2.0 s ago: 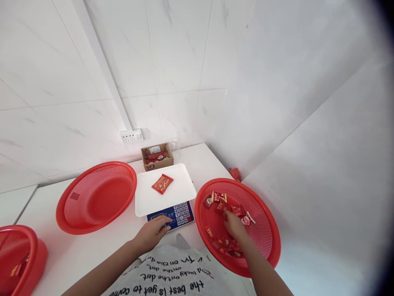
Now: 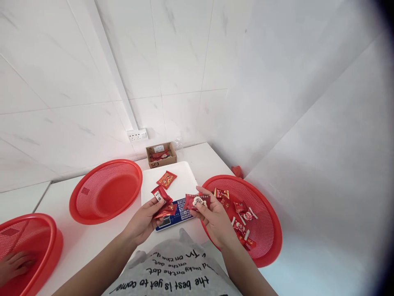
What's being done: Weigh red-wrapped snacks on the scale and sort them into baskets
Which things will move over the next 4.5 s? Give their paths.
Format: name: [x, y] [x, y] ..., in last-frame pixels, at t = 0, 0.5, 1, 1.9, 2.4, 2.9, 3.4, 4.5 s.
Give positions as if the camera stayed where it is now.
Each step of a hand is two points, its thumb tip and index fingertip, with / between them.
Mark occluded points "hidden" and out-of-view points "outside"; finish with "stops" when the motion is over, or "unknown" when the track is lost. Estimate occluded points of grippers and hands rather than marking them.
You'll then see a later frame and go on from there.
dark red packet with round white label: [197, 201] [186, 200] [179, 186] stops
red packet with yellow lettering: [167, 210] [162, 223] [166, 228] [162, 197] [168, 202] [172, 201] [165, 195] [166, 192]
long dark red packet with white label: [160, 196] [155, 202] [165, 203] [194, 192] [192, 223] [182, 212] [192, 216] [167, 195]
left hand: [167, 198]/[168, 200] [162, 205]/[164, 205] [170, 206]/[172, 207] [159, 197]/[158, 192] [163, 216]/[161, 195] [162, 197]/[167, 201] [161, 190]/[163, 197] [165, 197]/[164, 200]
right hand: [197, 201]/[197, 187] [183, 199]/[185, 193] [179, 189]/[183, 182] [198, 191]/[200, 195] [187, 207]/[187, 202] [177, 206]/[175, 195] [190, 207]/[189, 201] [195, 212]/[194, 201]

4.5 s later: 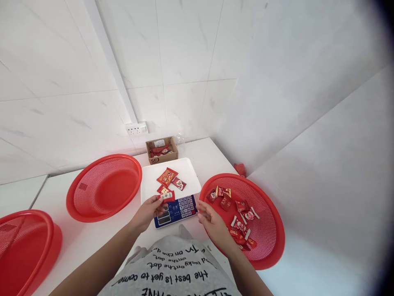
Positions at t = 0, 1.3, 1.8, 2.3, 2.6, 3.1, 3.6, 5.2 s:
long dark red packet with white label: [167, 196] [160, 183] stops
left hand: [166, 197]/[164, 201] [178, 199]/[177, 186] [170, 215]/[171, 201] [171, 215]/[172, 202] [170, 216]/[172, 204] [172, 217]/[175, 206] [170, 218]/[173, 207] [179, 225]/[180, 215]
right hand: [197, 214]/[196, 202] [232, 216]/[235, 205] [210, 217]/[208, 206] [225, 223]/[229, 208] [219, 197]/[226, 189] [220, 219]/[220, 220] [221, 221]/[227, 208] [229, 241]/[226, 226]

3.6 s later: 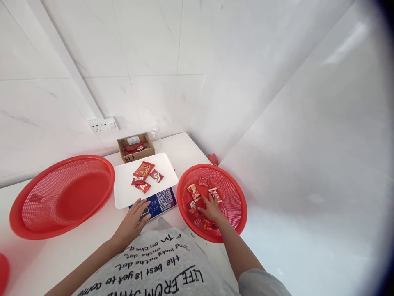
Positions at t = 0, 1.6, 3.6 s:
left hand: [148, 214]/[150, 203] [157, 219]/[158, 209] [137, 227]/[142, 219]
right hand: [198, 207]/[203, 195] [205, 223]/[203, 211] unknown

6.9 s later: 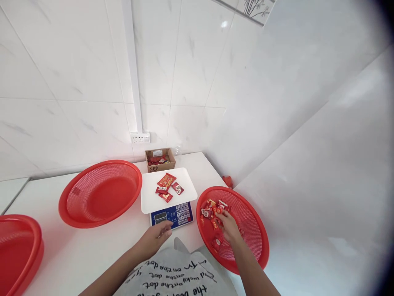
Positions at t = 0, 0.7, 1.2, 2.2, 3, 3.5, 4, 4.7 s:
large red and gold snack packet: [166, 181] [166, 181] [166, 181] [166, 181] [166, 181] [166, 181] [167, 178] [159, 186]
dark red packet with round white label: [178, 188] [178, 188] [178, 188] [178, 188] [178, 188] [178, 188] [179, 188] [161, 192]
red packet with yellow lettering: [166, 197] [166, 197] [166, 197] [167, 195] hidden hidden [113, 197] [113, 197]
long dark red packet with white label: [161, 189] [161, 189] [161, 189] [160, 190] [155, 187] [139, 193] [122, 200] [122, 200]
small orange-red candy: [215, 211] [181, 215] [175, 233] [201, 231] [200, 224] [198, 224] [201, 223] [201, 221]
bunch of small red candies: [216, 222] [198, 230] [201, 231] [207, 239] hidden hidden hidden hidden
left hand: [172, 231]/[175, 224] [176, 205]/[182, 210] [175, 222]/[177, 223] [165, 207]/[167, 194] [155, 191]/[157, 188] [142, 190]/[137, 180] [182, 192]/[179, 182] [159, 195]/[160, 190]
right hand: [214, 211]/[213, 209] [196, 222]/[193, 214] [196, 224]/[192, 218] [200, 227]/[203, 236] [200, 226]/[199, 228] stops

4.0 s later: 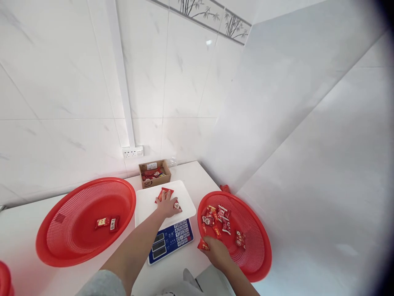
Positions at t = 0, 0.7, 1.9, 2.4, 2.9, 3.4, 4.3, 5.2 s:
large red and gold snack packet: [164, 194] [155, 205] [87, 230] stops
dark red packet with round white label: [177, 206] [157, 212] [106, 234] stops
small orange-red candy: [203, 245] [203, 243] [192, 241] [181, 255] [177, 253] [170, 254] [167, 264] [163, 212]
small orange-red candy: hidden hidden hidden hidden hidden hidden [161, 276] [159, 221]
bunch of small red candies: hidden hidden hidden hidden hidden [183, 268] hidden [187, 251]
left hand: [181, 210]/[177, 198] [156, 215]/[157, 209] [165, 237]/[167, 233] [176, 246]/[180, 251] [175, 247]/[177, 243] [169, 238]/[171, 243] [173, 244]/[173, 248] [163, 211]/[161, 204]
right hand: [203, 249]/[203, 250] [201, 246]/[203, 250] [189, 242]/[188, 244] [178, 258]/[174, 259] [171, 259]/[172, 254] [171, 254]/[167, 242] unknown

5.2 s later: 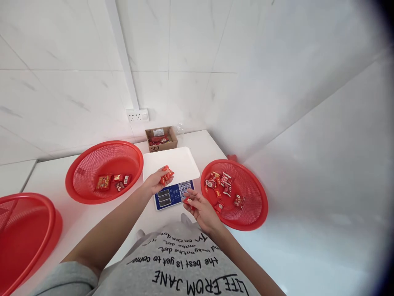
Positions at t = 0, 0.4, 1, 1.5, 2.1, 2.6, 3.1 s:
small orange-red candy: [164, 179] [162, 171] [161, 169] [165, 171] stops
bunch of small red candies: [188, 202] [194, 205] [191, 203] [174, 212] [151, 212] [149, 213] [156, 211]
left hand: [167, 171]/[166, 165] [164, 175]/[161, 165] [160, 171]/[159, 163] [180, 193]/[184, 198] [157, 199]/[158, 199] [155, 200]/[155, 200] [162, 198]/[163, 198]
right hand: [188, 200]/[189, 191] [194, 205]/[196, 196] [189, 203]/[191, 194] [179, 210]/[179, 190] [215, 206]/[219, 197] [217, 191]/[225, 183] [219, 199]/[219, 192]

